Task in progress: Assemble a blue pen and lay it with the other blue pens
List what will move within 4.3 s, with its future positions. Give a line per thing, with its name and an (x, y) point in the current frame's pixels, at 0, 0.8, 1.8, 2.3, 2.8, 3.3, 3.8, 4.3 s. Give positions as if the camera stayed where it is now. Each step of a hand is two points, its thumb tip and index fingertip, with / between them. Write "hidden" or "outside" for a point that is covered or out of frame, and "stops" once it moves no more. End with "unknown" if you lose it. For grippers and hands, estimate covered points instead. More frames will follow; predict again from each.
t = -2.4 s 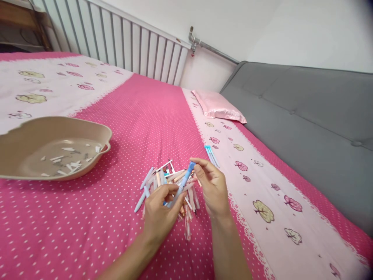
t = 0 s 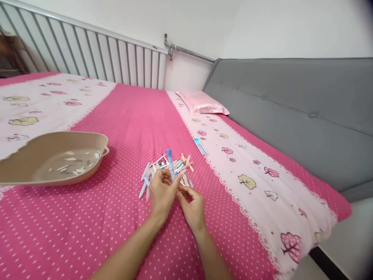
blue pen: (173, 171) (173, 181) (171, 176) (207, 154) (207, 145) (204, 145) stops
left hand: (180, 174)/(171, 176) (166, 161)/(167, 153) (149, 156)/(156, 158) (144, 158)/(148, 161) (140, 159)/(143, 162) stops
right hand: (177, 192)/(176, 187) (179, 198)/(178, 195) (180, 196)/(181, 192) (210, 168)/(209, 168) (211, 152)/(211, 153) (209, 150)/(209, 152) stops

